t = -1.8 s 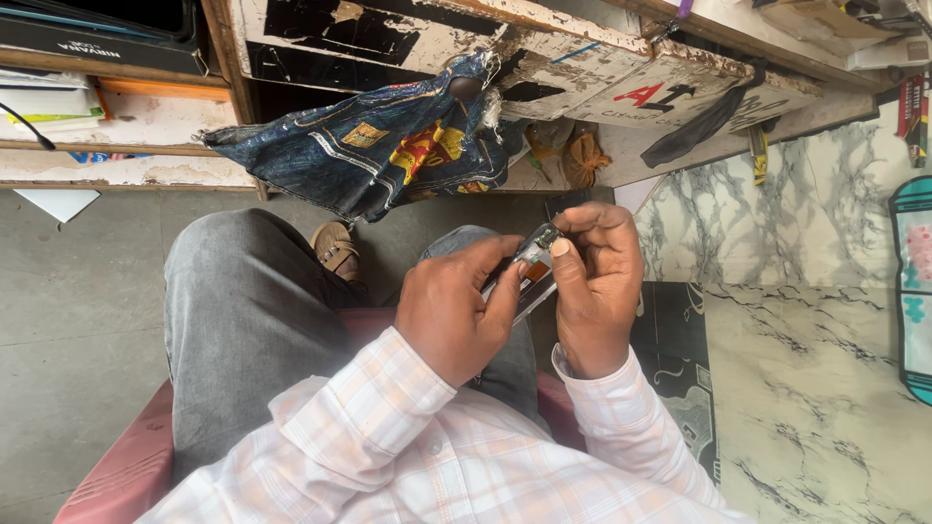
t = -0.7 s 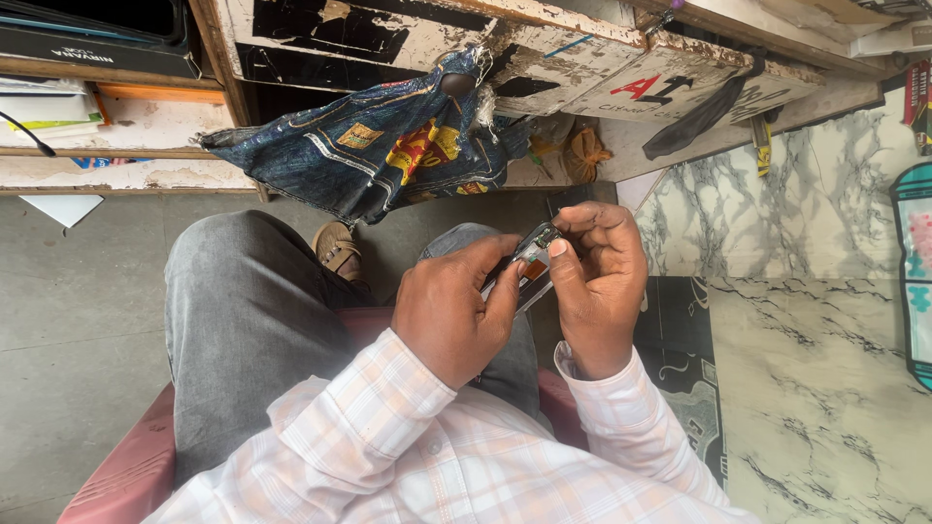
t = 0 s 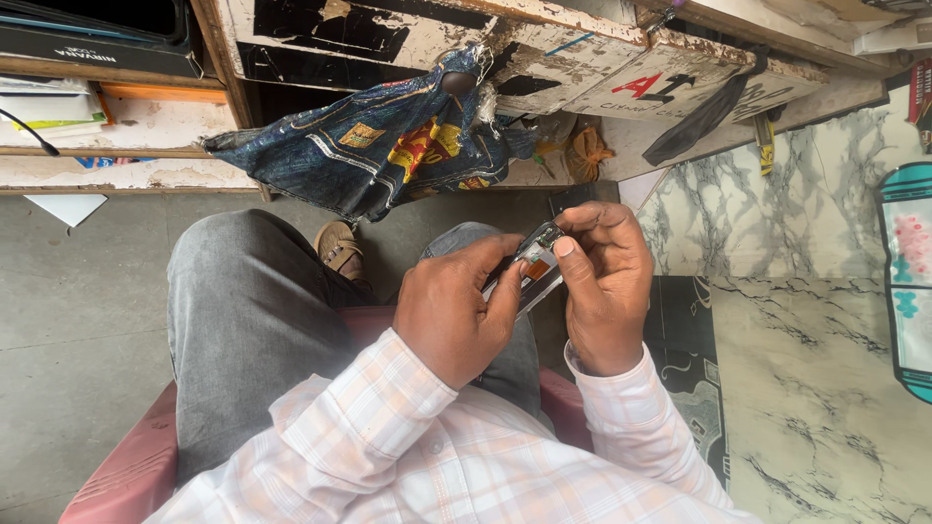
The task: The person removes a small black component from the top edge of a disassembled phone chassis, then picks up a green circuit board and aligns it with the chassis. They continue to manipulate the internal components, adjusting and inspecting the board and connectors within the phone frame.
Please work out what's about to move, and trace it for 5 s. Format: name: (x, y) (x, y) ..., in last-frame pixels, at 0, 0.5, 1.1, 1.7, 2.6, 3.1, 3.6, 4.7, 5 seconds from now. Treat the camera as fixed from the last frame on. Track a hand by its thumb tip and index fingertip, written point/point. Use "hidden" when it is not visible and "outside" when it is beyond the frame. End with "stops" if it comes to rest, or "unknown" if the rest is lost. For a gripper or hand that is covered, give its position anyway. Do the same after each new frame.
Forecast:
right hand: (560, 244)/(574, 217) (557, 244)/(573, 218) (560, 243)/(572, 220) (570, 243)/(569, 218) (568, 244)/(570, 223) (567, 243)/(569, 223) (561, 239)/(566, 221) (550, 245)/(565, 237) (548, 245)/(561, 239)

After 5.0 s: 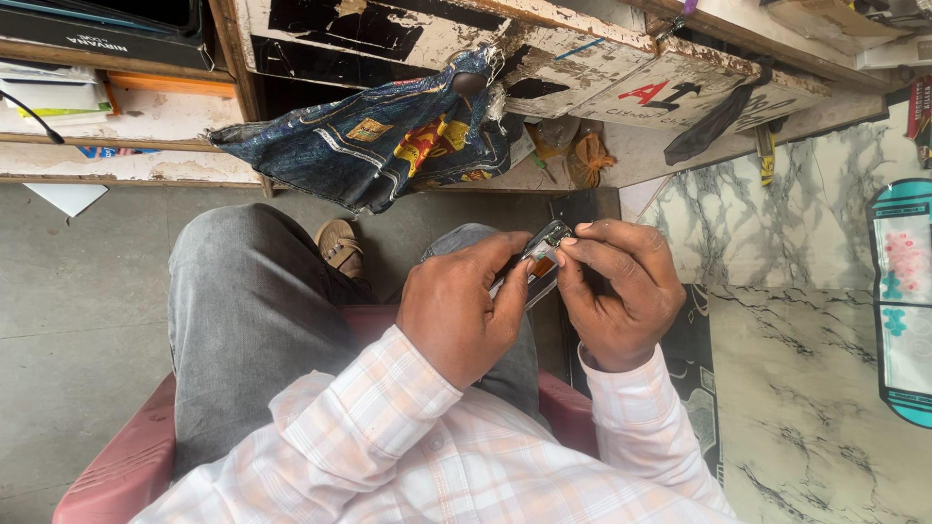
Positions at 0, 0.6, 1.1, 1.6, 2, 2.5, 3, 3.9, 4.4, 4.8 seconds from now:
disassembled phone chassis: (530, 279) (531, 281) (532, 282) (522, 283) (518, 286) (516, 293) (525, 289) (535, 289) (536, 291) (529, 293)
left hand: (525, 266)/(530, 241) (527, 266)/(534, 244) (528, 267)/(535, 244) (516, 252)/(521, 229) (519, 247)/(518, 225) (519, 252)/(522, 234) (527, 264)/(528, 242) (532, 281)/(541, 254) (531, 282)/(540, 255) (527, 273)/(531, 249)
right hand: (558, 249)/(572, 243) (560, 252)/(573, 243) (558, 252)/(571, 244) (547, 261)/(557, 229) (552, 267)/(554, 225) (563, 256)/(568, 221) (559, 258)/(552, 238) (570, 265)/(573, 257) (567, 268)/(573, 262) (559, 266)/(554, 248)

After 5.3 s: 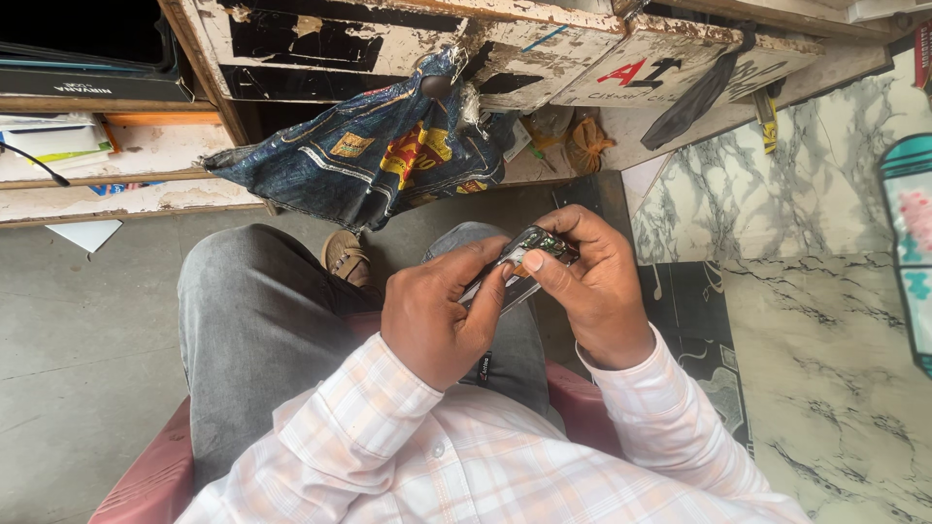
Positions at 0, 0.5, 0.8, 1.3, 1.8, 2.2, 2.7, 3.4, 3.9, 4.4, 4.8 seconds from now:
disassembled phone chassis: (510, 287) (513, 283) (511, 283) (510, 284) (511, 285) (510, 286) (511, 284) (507, 285) (494, 288) (477, 292) (473, 294)
left hand: (503, 270)/(506, 245) (505, 273)/(510, 242) (503, 271)/(509, 240) (504, 274)/(510, 245) (502, 278)/(508, 247) (502, 274)/(506, 246) (506, 276)/(509, 246) (498, 271)/(503, 243) (486, 260)/(485, 235) (476, 249)/(470, 223) (474, 263)/(479, 215)
right hand: (532, 258)/(534, 240) (536, 258)/(542, 244) (532, 255)/(540, 242) (538, 258)/(542, 237) (533, 259)/(540, 248) (534, 259)/(538, 244) (536, 257)/(542, 245) (531, 253)/(536, 240) (526, 244)/(514, 225) (511, 257)/(500, 232) (509, 264)/(502, 242)

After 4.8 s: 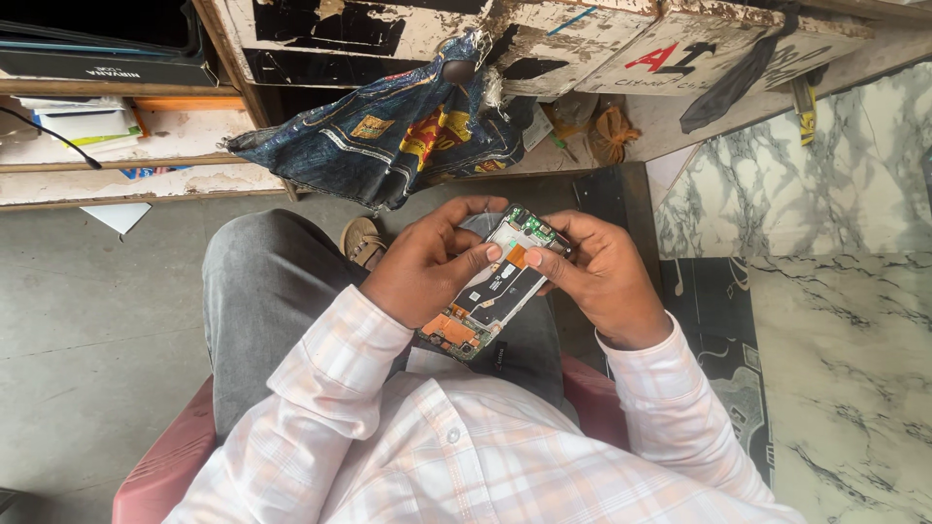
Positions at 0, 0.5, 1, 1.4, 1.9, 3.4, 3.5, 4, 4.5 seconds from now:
disassembled phone chassis: (495, 284) (502, 280) (517, 254) (525, 225) (483, 239) (464, 268) (462, 270) (452, 262) (452, 266)
left hand: (497, 253)/(503, 205) (489, 253)/(489, 166) (381, 198)/(388, 217) (406, 222)/(432, 219) (429, 228)/(448, 228) (431, 238)/(441, 227) (429, 236)/(440, 224) (426, 231)/(442, 219) (436, 235)/(448, 222)
right hand: (532, 255)/(525, 233) (544, 250)/(536, 230) (579, 234)/(571, 212) (590, 226)/(583, 203) (539, 252)/(535, 222) (498, 283)/(498, 254) (497, 283)/(496, 254) (484, 277)/(491, 236) (464, 255)/(467, 235)

